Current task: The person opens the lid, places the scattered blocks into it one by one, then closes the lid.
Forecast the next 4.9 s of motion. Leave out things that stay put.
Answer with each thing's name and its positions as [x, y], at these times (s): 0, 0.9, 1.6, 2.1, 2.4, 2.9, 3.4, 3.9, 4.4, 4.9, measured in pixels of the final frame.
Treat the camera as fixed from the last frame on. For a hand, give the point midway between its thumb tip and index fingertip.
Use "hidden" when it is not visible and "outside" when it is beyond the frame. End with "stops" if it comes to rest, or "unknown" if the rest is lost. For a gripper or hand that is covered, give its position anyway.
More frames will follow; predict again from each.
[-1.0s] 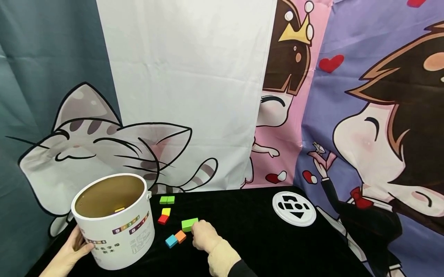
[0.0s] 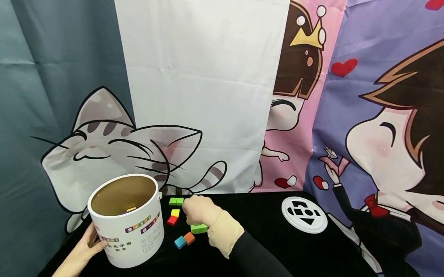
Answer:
right hand: [188, 220] [120, 203] [121, 205] [115, 204] [113, 200] [157, 180] [192, 212] [195, 227] [198, 229] [201, 231]

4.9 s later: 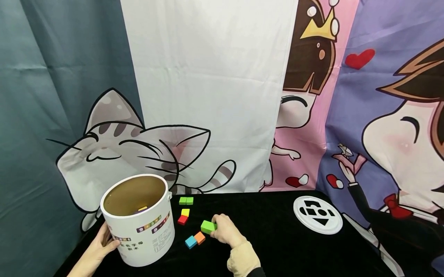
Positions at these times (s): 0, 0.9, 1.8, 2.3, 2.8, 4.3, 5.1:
long green block: [209, 228] [210, 219] [189, 189] [148, 190] [131, 198] hidden hidden
right hand: [211, 231] [211, 219] [189, 190] [150, 188] [132, 196] [131, 199] [149, 188]

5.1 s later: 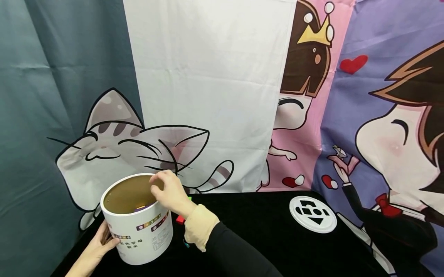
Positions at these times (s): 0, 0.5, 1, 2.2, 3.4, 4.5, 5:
small green cube: [189, 199] [189, 199] [189, 199] hidden [154, 178] hidden hidden
right hand: [149, 186] [182, 192] [188, 197] [189, 203] [149, 179] [126, 201] [124, 197]

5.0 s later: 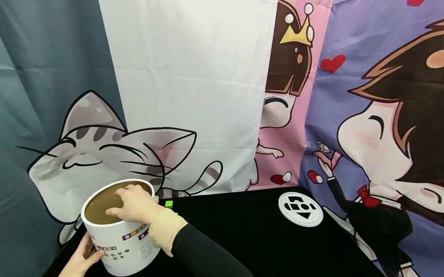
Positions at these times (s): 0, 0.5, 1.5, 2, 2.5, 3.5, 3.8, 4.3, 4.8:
small green cube: [169, 205] [169, 205] [169, 205] [167, 205] [170, 202] [178, 192] [166, 187] [122, 197] [121, 199]
right hand: [108, 205] [123, 182] [173, 197] [166, 206] [175, 212] [172, 196] [159, 192] [115, 199] [116, 201]

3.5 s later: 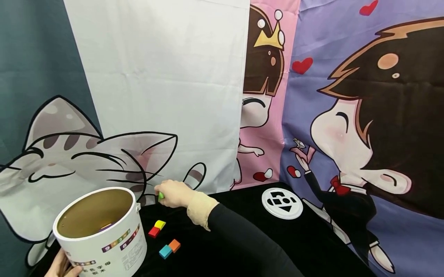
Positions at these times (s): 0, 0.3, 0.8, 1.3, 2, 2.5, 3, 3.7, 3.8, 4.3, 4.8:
small green cube: [161, 196] [149, 191] [99, 206] [97, 207] hidden hidden hidden hidden hidden hidden hidden
orange cube: [175, 245] [175, 245] [175, 245] [175, 245] [175, 245] [175, 245] [175, 245] [175, 245] [173, 245] [174, 241] [178, 216]
right hand: [155, 201] [141, 198] [92, 209] [93, 211] [86, 217] [94, 200] [147, 193] [170, 249] [171, 251] [175, 250] [176, 223]

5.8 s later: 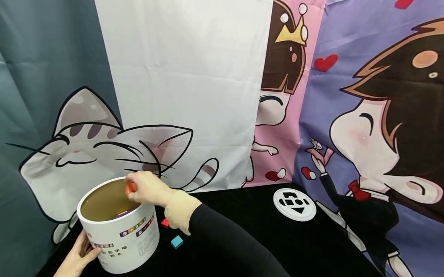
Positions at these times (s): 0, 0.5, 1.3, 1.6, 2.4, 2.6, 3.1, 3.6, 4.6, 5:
orange cube: [130, 188] [110, 203] hidden hidden hidden hidden hidden hidden hidden hidden
yellow cube: [172, 215] [172, 215] [172, 215] [172, 215] [172, 215] [172, 215] [171, 215] [171, 214] [178, 203] [181, 198]
right hand: [125, 192] [104, 208] [105, 203] [108, 195] [164, 193] [168, 204] [168, 219] [171, 221] [182, 219] [178, 202]

